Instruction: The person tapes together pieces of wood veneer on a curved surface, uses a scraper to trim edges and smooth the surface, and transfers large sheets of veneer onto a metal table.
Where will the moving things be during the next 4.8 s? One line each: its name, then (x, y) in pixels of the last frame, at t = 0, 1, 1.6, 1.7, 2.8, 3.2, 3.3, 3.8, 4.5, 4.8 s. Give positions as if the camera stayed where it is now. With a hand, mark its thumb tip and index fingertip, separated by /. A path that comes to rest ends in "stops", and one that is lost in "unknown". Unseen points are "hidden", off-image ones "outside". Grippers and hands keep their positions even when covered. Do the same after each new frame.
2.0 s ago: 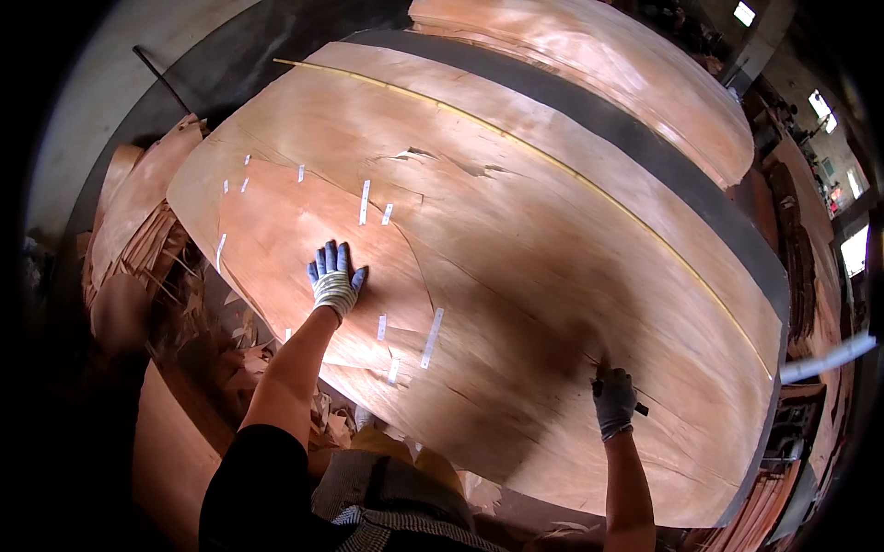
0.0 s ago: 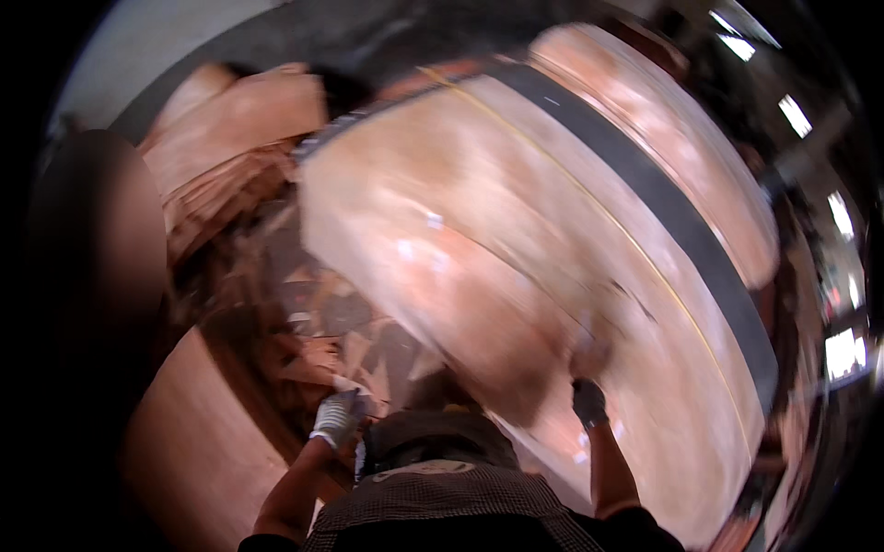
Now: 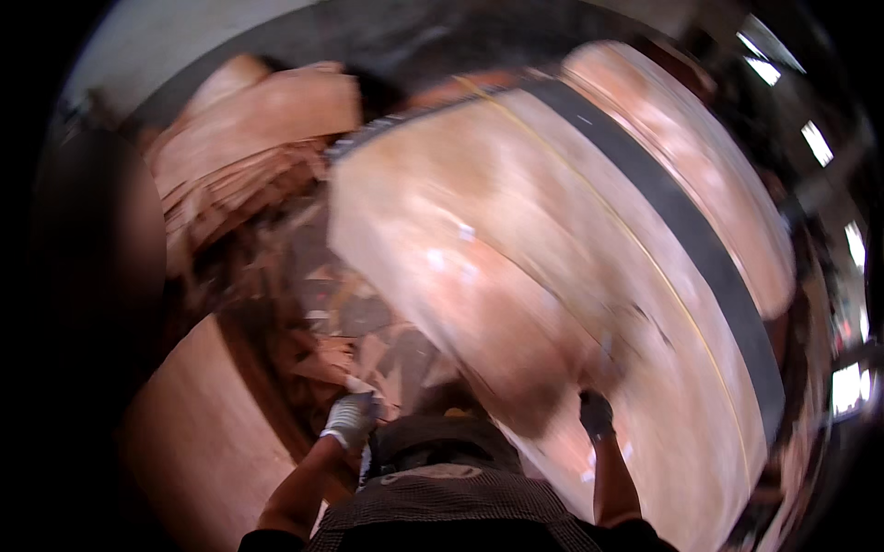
dark scraper knife: (588, 397) (349, 159) hidden hidden hidden (221, 301) (235, 339) (443, 419) (687, 425) (683, 353)
reddish veneer strip: (228, 83) (228, 83) (228, 83) (228, 83) (308, 18) (340, 143) (365, 190) (416, 320) (593, 348) (619, 326)
left hand: (379, 411)/(377, 403) (240, 229)/(242, 228) (213, 180)/(216, 183) (209, 182)/(211, 187) (257, 64)/(280, 64) (344, 121)/(375, 107) (367, 160)/(403, 141) (441, 341)/(460, 346) (569, 267)/(569, 268) (601, 314)/(610, 293)
right hand: (582, 397)/(580, 397) (347, 160)/(349, 161) (244, 71)/(246, 63) (232, 66)/(233, 60) (299, 76)/(304, 65) (226, 293)/(233, 301) (234, 326)/(244, 335) (432, 415)/(455, 420) (682, 421)/(683, 423) (682, 353)/(682, 354)

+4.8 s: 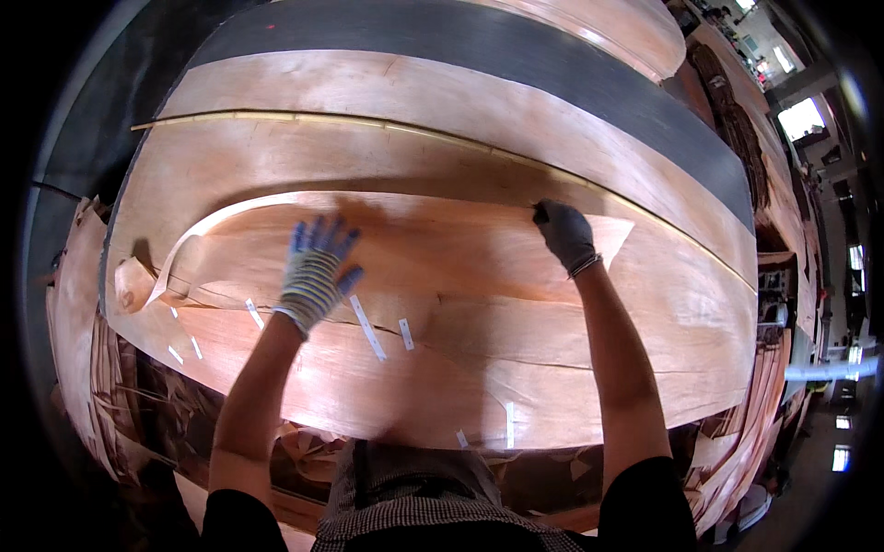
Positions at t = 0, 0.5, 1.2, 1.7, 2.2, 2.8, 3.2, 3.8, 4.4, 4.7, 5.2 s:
dark scraper knife: (541, 214) (544, 185) (300, 222) (430, 284) (600, 244) (454, 230) (357, 205) (600, 251) (621, 193) (571, 435) (392, 307)
reddish veneer strip: (407, 246) (378, 248) (339, 248) (356, 243) (350, 247) (350, 247) (350, 247) (350, 247) (461, 236) (421, 214) (421, 214)
thin curled veneer offcut: hidden hidden hidden hidden hidden hidden hidden hidden hidden (421, 276) (244, 496)
left hand: (348, 267)/(343, 230) (422, 262)/(417, 223) (268, 224)/(253, 202) (264, 227)/(251, 202) (420, 248)/(410, 213) (311, 222)/(293, 200) (302, 231)/(276, 198) (405, 232)/(403, 200) (408, 229)/(401, 204) (380, 222)/(359, 190) (279, 522)/(248, 518)
right hand: (538, 217)/(541, 215) (533, 181)/(537, 181) (312, 230)/(317, 228) (431, 290)/(428, 281) (602, 249)/(599, 242) (451, 234)/(448, 228) (362, 208)/(366, 206) (603, 246)/(590, 230) (622, 210)/(629, 209) (579, 432)/(575, 418) (412, 318)/(404, 304)

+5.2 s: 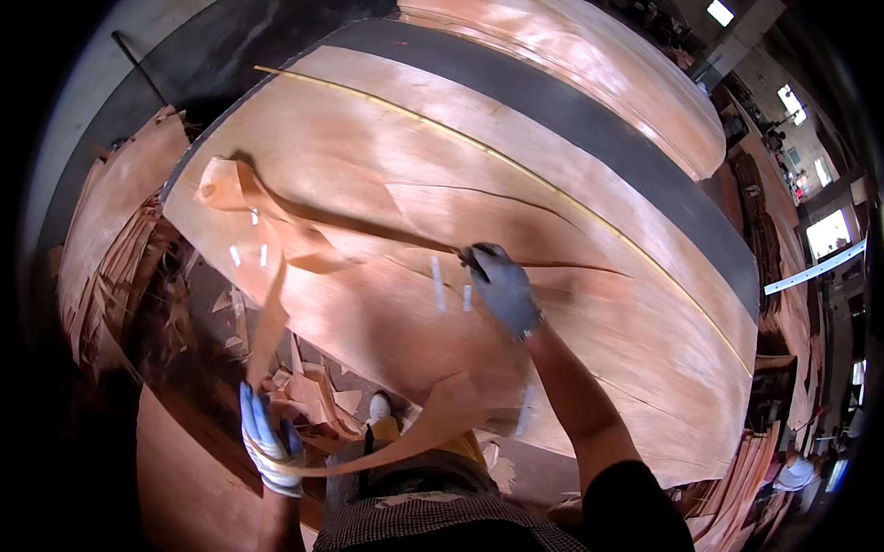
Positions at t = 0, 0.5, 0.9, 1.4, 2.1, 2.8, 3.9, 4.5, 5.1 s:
dark scraper knife: (470, 258) (483, 334) (726, 347) (828, 310) (654, 333) (614, 295) (500, 206) (415, 202) (475, 210)
reddish veneer strip: (477, 221) (477, 221) (477, 221) (477, 221) (498, 244) (482, 245) (493, 236) stops
thin curled veneer offcut: (262, 373) (267, 445) hidden hidden hidden hidden hidden hidden hidden
white perforated tape strip: (815, 269) (815, 269) (815, 269) (835, 283) hidden hidden hidden hidden hidden
short white tape piece: hidden hidden hidden hidden (653, 309) (594, 315) (485, 194) (399, 196) (462, 206)
left hand: (278, 419)/(257, 391) (278, 502)/(271, 496) (379, 477)/(390, 472) (847, 277)/(847, 266) (601, 278)/(601, 271) (600, 290)/(610, 284) (390, 205)/(394, 190) (382, 194)/(386, 172) (388, 210)/(399, 199)
right hand: (482, 270)/(479, 260) (493, 349)/(496, 346) (720, 320)/(707, 314) (835, 284)/(825, 274) (649, 320)/(643, 317) (608, 290)/(605, 298) (485, 197)/(485, 203) (402, 191)/(401, 200) (462, 209)/(464, 217)

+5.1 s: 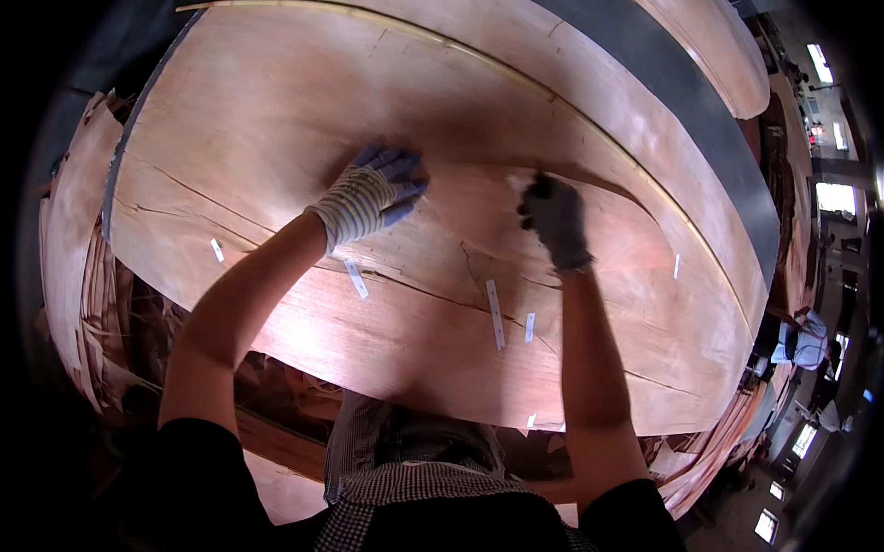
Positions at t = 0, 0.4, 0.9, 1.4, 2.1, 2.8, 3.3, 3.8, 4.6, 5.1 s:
dark scraper knife: (539, 193) (509, 271) (516, 253) (639, 295) (663, 273) (649, 232) (783, 424) (844, 422) (691, 338) (561, 205)
short white tape piece: (519, 185) (478, 242) (505, 249) (628, 269) (663, 244) hidden hidden hidden hidden hidden
short white tape piece: hidden hidden hidden hidden hidden hidden hidden hidden (693, 312) (536, 174)
left hand: (410, 202)/(424, 181) (457, 261)/(463, 215) (456, 268)/(472, 247) (600, 274)/(614, 253) (605, 242)/(617, 216) (630, 212)/(634, 198) (697, 217)/(704, 197) unknown
right hand: (520, 192)/(521, 201) (493, 254)/(490, 262) (513, 254)/(514, 259) (632, 278)/(626, 281) (660, 258)/(654, 257) (645, 237)/(642, 242) (808, 412)/(808, 395) unknown

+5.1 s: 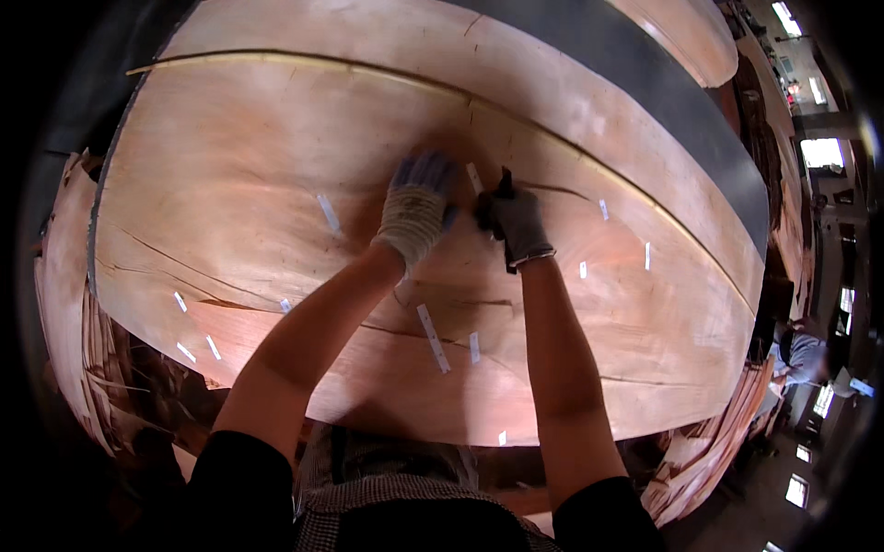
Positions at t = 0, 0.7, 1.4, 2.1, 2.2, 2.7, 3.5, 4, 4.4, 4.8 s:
dark scraper knife: (507, 210) (444, 306) (373, 445) (250, 369) (248, 371) (237, 402) (120, 280) (101, 242) (76, 160) hidden
long bamboo stick: (490, 106) (490, 106) (490, 106) (490, 106) (490, 106) (490, 106) (490, 106) (204, 44) (104, 97) outside
short white tape piece: (475, 181) (422, 309) hidden hidden hidden hidden hidden hidden hidden hidden
left hand: (461, 203)/(467, 165) (380, 305)/(377, 262) (266, 426)/(253, 410) (180, 457)/(183, 451) (156, 433)/(158, 426) (114, 372)/(116, 367) (99, 181)/(107, 176) (134, 108)/(140, 108) (132, 102)/(143, 103) (206, 6)/outside
right hand: (489, 193)/(490, 209) (439, 305)/(439, 308) (370, 451)/(373, 440) (251, 376)/(251, 367) (250, 382)/(250, 371) (233, 407)/(239, 405) (116, 284)/(125, 277) (102, 236)/(109, 235) (80, 144)/(89, 147) (91, 149)/(95, 151)

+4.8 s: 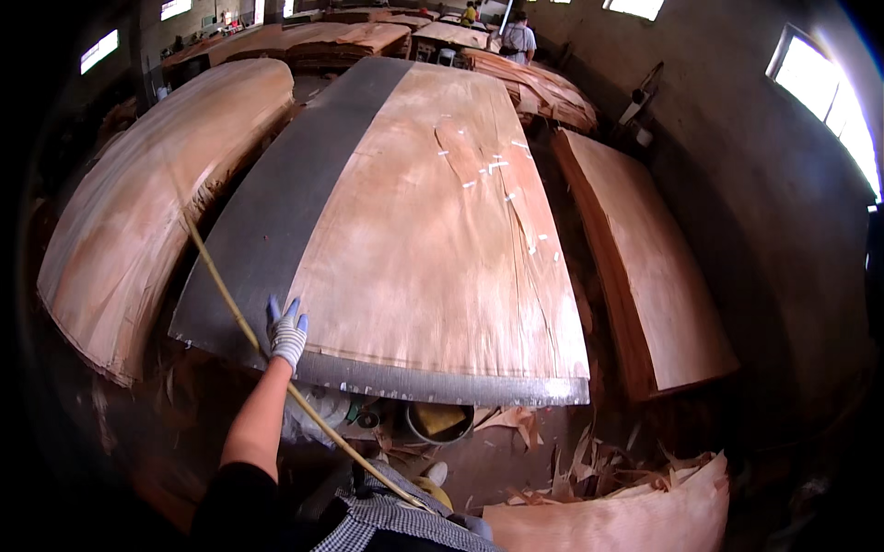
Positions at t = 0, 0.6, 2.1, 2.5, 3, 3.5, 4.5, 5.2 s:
dark scraper knife: hidden hidden (698, 405) (735, 401) (753, 367) (777, 343) hidden hidden
large taped veneer sheet: (442, 221) (466, 217) (640, 251) (672, 273) (693, 271) (703, 285) (693, 290) (684, 292)
long bamboo stick: (262, 352) (386, 300) (695, 373) (735, 383) (750, 350) hidden hidden hidden
left hand: (314, 324)/(306, 309) (458, 271)/(470, 264) (582, 348)/(583, 354) (650, 374)/(644, 381) (678, 355)/(671, 362) (657, 376)/(655, 375) (664, 372)/(656, 371) (649, 386)/(641, 386)
right hand: (457, 527)/(456, 523) (476, 517)/(474, 514) (700, 382)/(697, 389) (737, 383)/(734, 387) (752, 356)/(751, 359) (774, 339)/(775, 342) (742, 359)/(743, 359) (740, 360)/(739, 362)

